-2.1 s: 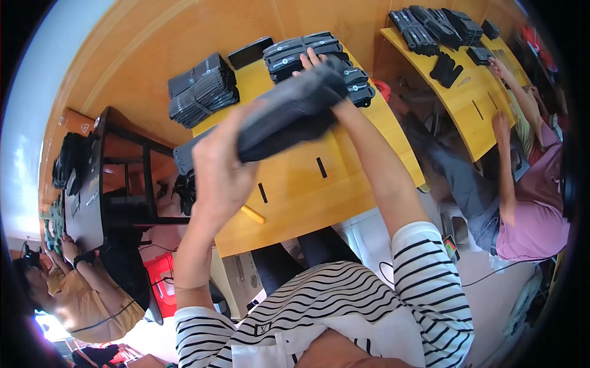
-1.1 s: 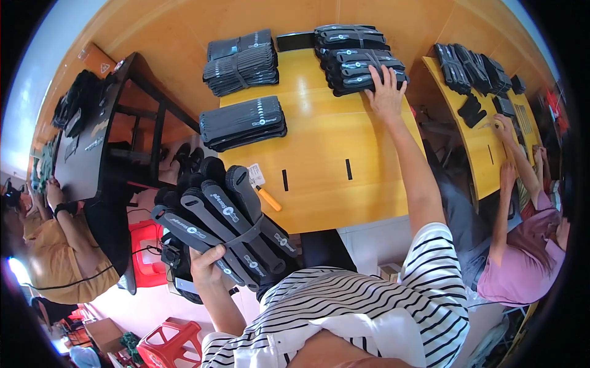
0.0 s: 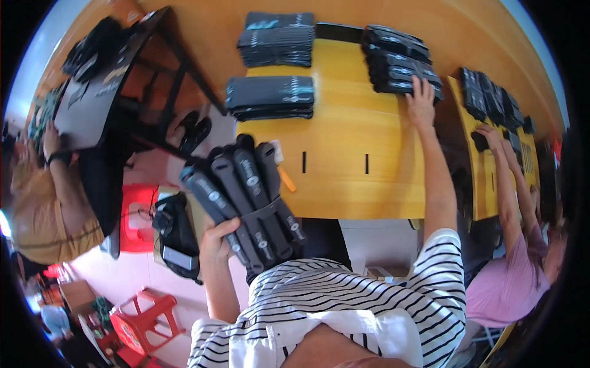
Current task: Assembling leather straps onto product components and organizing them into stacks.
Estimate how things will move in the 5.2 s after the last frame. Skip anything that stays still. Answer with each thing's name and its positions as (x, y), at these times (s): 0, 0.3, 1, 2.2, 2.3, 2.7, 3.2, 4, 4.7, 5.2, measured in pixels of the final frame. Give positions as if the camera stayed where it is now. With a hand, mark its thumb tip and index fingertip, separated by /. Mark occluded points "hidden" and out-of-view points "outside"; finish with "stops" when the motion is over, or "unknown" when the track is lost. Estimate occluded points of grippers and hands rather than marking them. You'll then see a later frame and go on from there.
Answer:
bundle of black leather straps with white logos: (244, 202) (263, 195) (304, 197) (395, 180) (394, 180) (392, 188) (415, 183) (423, 192) (409, 171) (408, 170)
thin gray binding strip: (263, 212) (276, 197) (318, 219) (400, 184) (400, 183) (396, 189) (424, 193) (424, 194) (411, 172) (409, 171)
left hand: (239, 221)/(232, 192) (253, 209)/(250, 187) (287, 222)/(283, 183) (387, 196)/(392, 169) (386, 198)/(390, 170) (382, 204)/(392, 182) (387, 212)/(399, 197) (388, 186)/(417, 172) (389, 173)/(394, 168) (389, 174)/(393, 168)
right hand: (409, 94)/(415, 76) (395, 112)/(399, 93) (323, 232)/(333, 209) (405, 202)/(411, 195) (407, 197)/(418, 185) (404, 207)/(408, 170) (435, 209)/(441, 198) (435, 210)/(436, 205) (413, 195)/(417, 192) (414, 193)/(419, 192)

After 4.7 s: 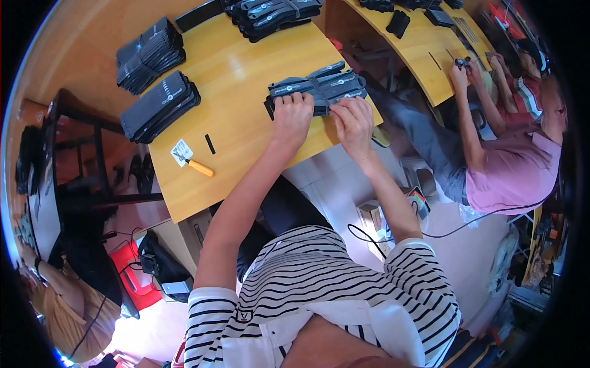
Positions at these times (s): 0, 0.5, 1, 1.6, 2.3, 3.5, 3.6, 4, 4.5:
bundle of black leather straps with white logos: (317, 93) (316, 93) (316, 94) (314, 118) (321, 113) (314, 97) (314, 98) (321, 98) (318, 107)
thin gray binding strip: (319, 93) (317, 93) (321, 105) (330, 109) (326, 108) (343, 140) (344, 135) (360, 106) (324, 76)
left hand: (300, 107)/(302, 99) (300, 108)/(301, 100) (297, 106)/(299, 99) (314, 114)/(305, 105) (326, 142)/(306, 85) (318, 130)/(300, 78) (320, 134)/(307, 82) (311, 119)/(310, 88) (305, 106)/(300, 86)
right hand: (334, 113)/(335, 108) (335, 111)/(339, 106) (334, 130)/(333, 129) (335, 83)/(336, 85) (320, 75)/(322, 78) (350, 156)/(357, 157) (352, 156)/(361, 158) (362, 114)/(378, 121) (351, 61)/(358, 64)

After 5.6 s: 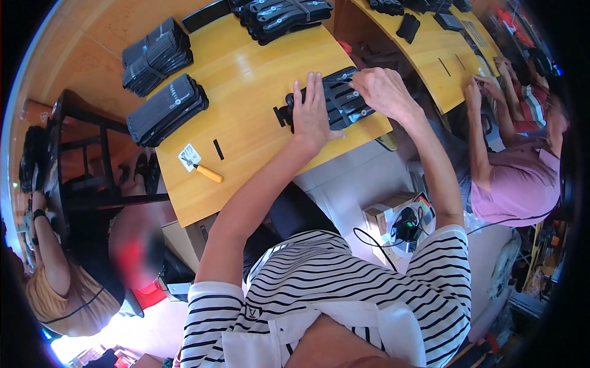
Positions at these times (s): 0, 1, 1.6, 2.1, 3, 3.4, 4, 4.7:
thin gray binding strip: (337, 85) (371, 111) (386, 139) (373, 159) (353, 179) (348, 143) (352, 161) (344, 156)
left hand: (342, 138)/(320, 82) (336, 124)/(309, 81) (333, 125)/(306, 80) (335, 123)/(306, 81) (331, 143)/(315, 86) (333, 133)/(317, 92) (327, 115)/(321, 95) (329, 119)/(321, 92)
right hand: (355, 84)/(365, 87) (406, 130)/(411, 130) (433, 173)/(438, 176) (402, 197)/(405, 208) (343, 138)/(349, 135) (346, 140)/(352, 141) (347, 125)/(339, 117) (343, 115)/(339, 115)

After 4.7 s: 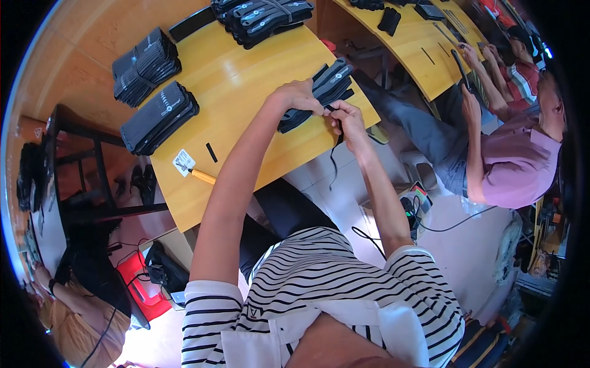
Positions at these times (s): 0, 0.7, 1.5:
right hand: (331, 110)/(327, 110) (333, 118)/(331, 127) (338, 115)/(338, 127)

